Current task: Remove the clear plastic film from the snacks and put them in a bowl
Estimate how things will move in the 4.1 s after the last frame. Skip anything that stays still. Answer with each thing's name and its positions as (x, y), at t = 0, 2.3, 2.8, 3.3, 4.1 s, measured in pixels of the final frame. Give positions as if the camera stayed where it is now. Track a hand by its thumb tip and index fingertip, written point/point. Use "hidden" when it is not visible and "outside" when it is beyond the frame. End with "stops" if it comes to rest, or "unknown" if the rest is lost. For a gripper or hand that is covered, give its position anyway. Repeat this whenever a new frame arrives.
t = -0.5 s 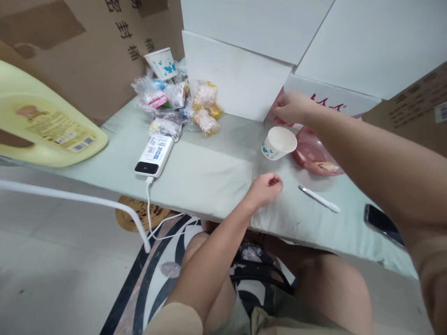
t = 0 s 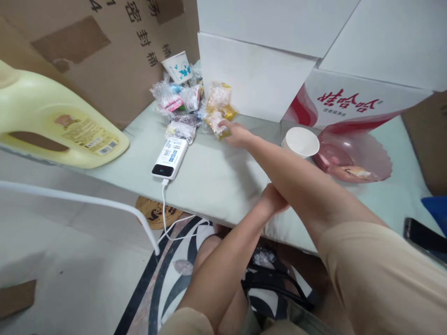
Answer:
yellow snack packet: (219, 125) (319, 194) (318, 194) (316, 185) (311, 172)
white-handled craft knife: (346, 206) (346, 206) (346, 206) (346, 206) (327, 194)
left hand: (294, 187)/(297, 185) (320, 195)/(303, 183) (321, 194)/(303, 183) (318, 187)/(300, 177) (311, 181)/(290, 168)

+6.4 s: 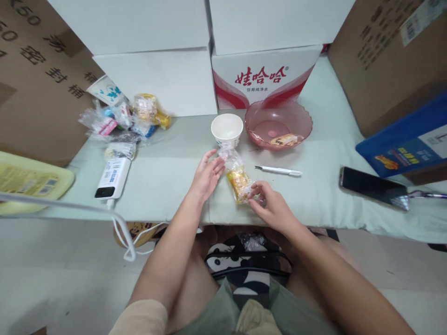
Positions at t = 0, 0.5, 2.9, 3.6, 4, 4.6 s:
yellow snack packet: (239, 183) (250, 184) (286, 120) (291, 121) stops
clear plastic film: (232, 163) (234, 172) (214, 175) (235, 195) (237, 188) (239, 191)
left hand: (220, 159)/(215, 156) (236, 175)/(236, 182) (193, 166)/(189, 173) (202, 165)/(202, 175) (215, 161)/(211, 164) (208, 165)/(207, 162)
right hand: (251, 201)/(248, 192) (238, 224)/(222, 227) (290, 118)/(293, 122) (252, 178)/(256, 170) (271, 176)/(277, 164) (284, 164)/(278, 175)

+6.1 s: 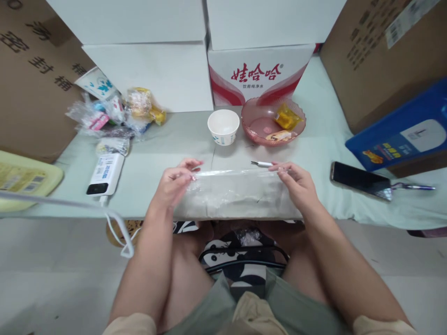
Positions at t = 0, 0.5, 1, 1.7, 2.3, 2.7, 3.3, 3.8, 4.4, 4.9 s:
clear plastic film: (234, 191) (235, 175) (233, 192) (234, 196) (227, 189) (232, 184) (229, 196) (233, 190) (233, 179) (233, 178)
left hand: (197, 174)/(194, 178) (204, 167)/(201, 162) (210, 166)/(207, 165) (183, 151)/(193, 159) (219, 184)/(215, 173) (230, 174)/(223, 171) (217, 180)/(219, 177) (219, 181)/(212, 163) (224, 166)/(217, 164) (225, 174)/(223, 170)
right hand: (278, 169)/(278, 174) (265, 170)/(274, 164) (268, 170)/(264, 159) (234, 188)/(243, 187) (247, 177)/(236, 174) (242, 178)/(238, 166) (254, 178)/(245, 180) (246, 185)/(246, 162) (245, 181)/(248, 180) (246, 178)/(246, 174)

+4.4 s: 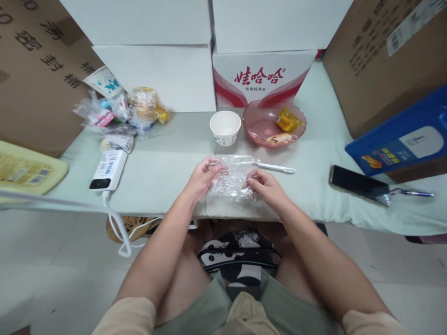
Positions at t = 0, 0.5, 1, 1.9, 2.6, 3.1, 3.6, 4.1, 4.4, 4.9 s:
yellow snack packet: (145, 100) (145, 100) (145, 100) (145, 100) (145, 100) (145, 100) (148, 107) (169, 142) (197, 179) (208, 179)
clear plastic film: (233, 179) (233, 178) (236, 184) (242, 174) (218, 120) hidden hidden hidden hidden (227, 128)
clear plastic film: hidden hidden hidden hidden hidden hidden hidden (169, 146) (199, 186) (214, 191)
left hand: (223, 165)/(218, 163) (225, 174)/(223, 170) (220, 176)/(219, 178) (243, 173)/(241, 170) (215, 161)/(215, 167) (202, 164)/(202, 171) unknown
right hand: (244, 181)/(247, 181) (245, 178)/(245, 174) (259, 171)/(255, 175) (247, 174)/(250, 172) (226, 129)/(227, 128) (219, 131)/(220, 136) (149, 138)/(140, 130) (175, 149)/(178, 151) (207, 195)/(207, 187) (236, 193)/(225, 179)

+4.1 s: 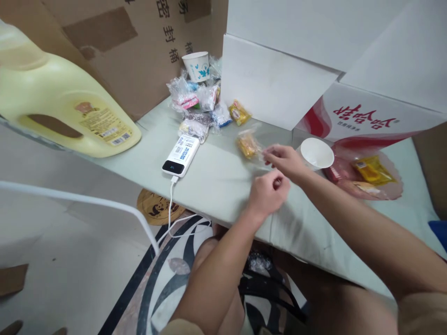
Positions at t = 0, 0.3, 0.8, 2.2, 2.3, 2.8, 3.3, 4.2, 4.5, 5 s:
yellow snack packet: (248, 145) (275, 196) (281, 198) (316, 227) (320, 222) (325, 205) (303, 180) (313, 188) (319, 194) (300, 175)
white-handled craft knife: (347, 212) (347, 212) (347, 212) (347, 212) (347, 212) (347, 212) (338, 206) (323, 221) (320, 222) (323, 214)
clear plastic film: (256, 151) (282, 206) (290, 215) (319, 224) (327, 218) (331, 208) (311, 184) (315, 193) (322, 198) (310, 179)
left hand: (283, 180)/(282, 186) (274, 177)/(269, 162) (282, 191)/(289, 191) (319, 217)/(318, 201) (324, 213)/(317, 195) (336, 206)/(313, 186) (321, 196)/(298, 177) (316, 207)/(308, 184) (323, 214)/(314, 190) (322, 195)/(292, 163)
right hand: (263, 157)/(261, 159) (289, 220)/(287, 210) (309, 225)/(302, 206) (324, 222)/(318, 211) (335, 219)/(333, 210) (348, 214)/(338, 207) (350, 214)/(344, 201) (347, 214)/(322, 220) (340, 215)/(319, 219) (332, 221)/(322, 220)

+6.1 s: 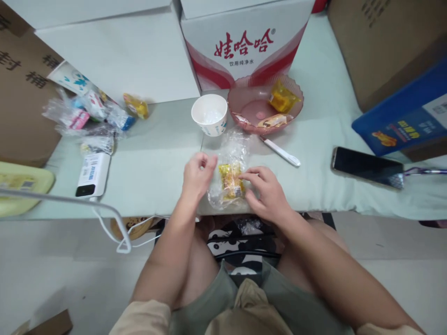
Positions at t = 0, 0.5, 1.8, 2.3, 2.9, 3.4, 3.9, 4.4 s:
yellow snack packet: (231, 181) (235, 183) (245, 98) (250, 98) stops
clear plastic film: (230, 164) (230, 200) (207, 162) (216, 167) (206, 188) (225, 180) (233, 181) (221, 182)
left hand: (221, 160)/(214, 169) (221, 175)/(217, 182) (180, 157)/(177, 161) (186, 161)/(185, 164) (169, 161)/(175, 170) (185, 158)/(181, 158) (202, 153)/(197, 157) (184, 157)/(181, 160)
right hand: (248, 193)/(236, 182) (239, 185)/(236, 182) (251, 92)/(244, 90) (258, 107)/(253, 105) (221, 165)/(227, 143) (261, 157)/(272, 137) (265, 166)/(287, 136) (262, 162)/(268, 144)

